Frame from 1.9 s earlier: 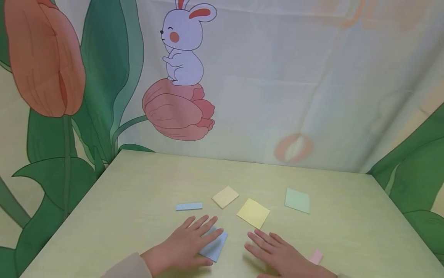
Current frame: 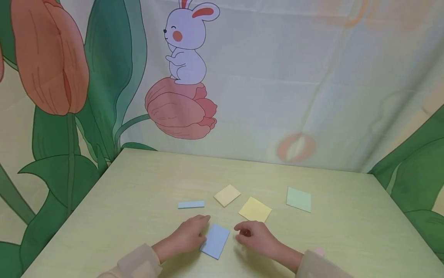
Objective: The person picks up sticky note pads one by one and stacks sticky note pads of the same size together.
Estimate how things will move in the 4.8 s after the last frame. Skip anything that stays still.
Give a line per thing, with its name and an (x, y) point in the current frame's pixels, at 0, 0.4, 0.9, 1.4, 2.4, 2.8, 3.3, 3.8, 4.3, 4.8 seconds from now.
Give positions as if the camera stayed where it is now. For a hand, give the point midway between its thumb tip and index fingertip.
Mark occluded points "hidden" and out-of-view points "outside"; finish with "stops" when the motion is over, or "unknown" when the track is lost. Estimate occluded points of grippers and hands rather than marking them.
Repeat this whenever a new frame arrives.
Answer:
left hand: (205, 218) (206, 221) (207, 224) (208, 226) (206, 226) (207, 227) (208, 229) (208, 229) (214, 219) (227, 216)
right hand: (229, 222) (226, 224) (223, 224) (222, 224) (224, 225) (223, 225) (223, 226) (223, 227) (229, 225) (239, 215)

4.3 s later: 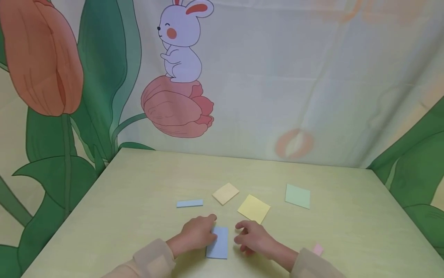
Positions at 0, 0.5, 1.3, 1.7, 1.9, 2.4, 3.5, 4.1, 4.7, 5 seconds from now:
yellow square sticky note pad: (253, 209) (253, 209) (253, 209) (253, 209) (254, 209) (254, 210) (254, 214) (253, 221) (252, 229) (252, 230)
left hand: (212, 218) (225, 214) (235, 204) (235, 204) (235, 203) (235, 206) (237, 200) (235, 203) (231, 211) (228, 211)
right hand: (228, 224) (237, 213) (246, 203) (248, 202) (248, 201) (249, 201) (256, 194) (255, 200) (255, 206) (255, 207)

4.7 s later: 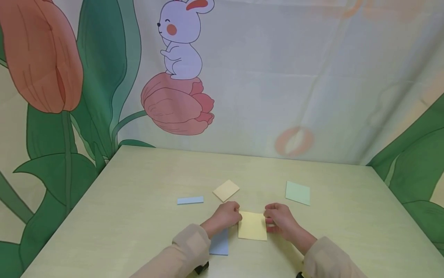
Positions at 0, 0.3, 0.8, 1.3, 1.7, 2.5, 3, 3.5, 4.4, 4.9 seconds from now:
yellow square sticky note pad: (253, 225) (253, 227) (253, 228) (250, 232) (249, 235) stops
left hand: (232, 208) (229, 208) (228, 209) (230, 211) (229, 214) (229, 217) (236, 225) (247, 231) (281, 238) (290, 242)
right hand: (255, 203) (255, 204) (252, 208) (251, 213) (250, 215) (259, 215) (271, 219) (281, 223) (299, 234) (303, 238)

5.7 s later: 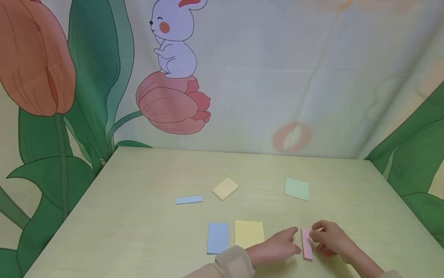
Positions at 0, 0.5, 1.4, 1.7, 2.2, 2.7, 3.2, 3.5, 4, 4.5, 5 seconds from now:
narrow pink sticky note pad: (307, 244) (305, 243) (293, 237) (289, 234) stops
left hand: (287, 229) (289, 233) (283, 227) (278, 224) (276, 224) (278, 225) (277, 223) (276, 223) (273, 214) (271, 203) (272, 195)
right hand: (296, 222) (295, 219) (282, 214) (278, 212) (274, 210) (275, 210) (277, 214) (276, 216) (278, 214) (283, 203) (287, 193)

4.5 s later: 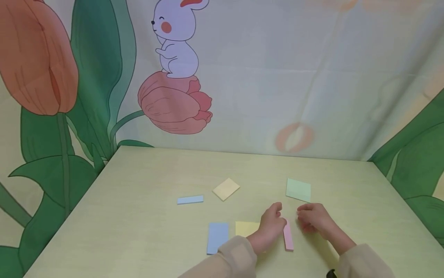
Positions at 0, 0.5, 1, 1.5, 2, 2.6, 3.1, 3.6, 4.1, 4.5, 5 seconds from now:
green square sticky note pad: (298, 190) (298, 190) (298, 190) (299, 190) (298, 191) (297, 193) (292, 196) (288, 199) stops
left hand: (272, 204) (273, 196) (270, 191) (271, 188) (273, 188) (274, 189) (273, 195) (269, 197) (261, 187) stops
right hand: (284, 204) (288, 194) (293, 187) (296, 187) (296, 187) (296, 188) (293, 190) (289, 190) (286, 196) (279, 201) (277, 202)

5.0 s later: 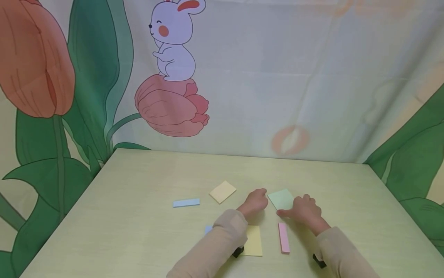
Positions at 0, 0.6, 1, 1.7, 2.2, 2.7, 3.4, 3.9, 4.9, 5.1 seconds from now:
green square sticky note pad: (283, 202) (282, 201) (282, 201) (283, 202) (283, 201) (283, 201) (283, 200) (282, 198) (266, 205) (263, 207)
left hand: (256, 188) (246, 193) (239, 204) (234, 211) (231, 216) (228, 216) (228, 217) (227, 216) stops
right hand: (274, 204) (273, 205) (274, 204) (274, 205) (275, 204) (275, 204) (276, 203) (275, 199) (263, 203) (261, 205)

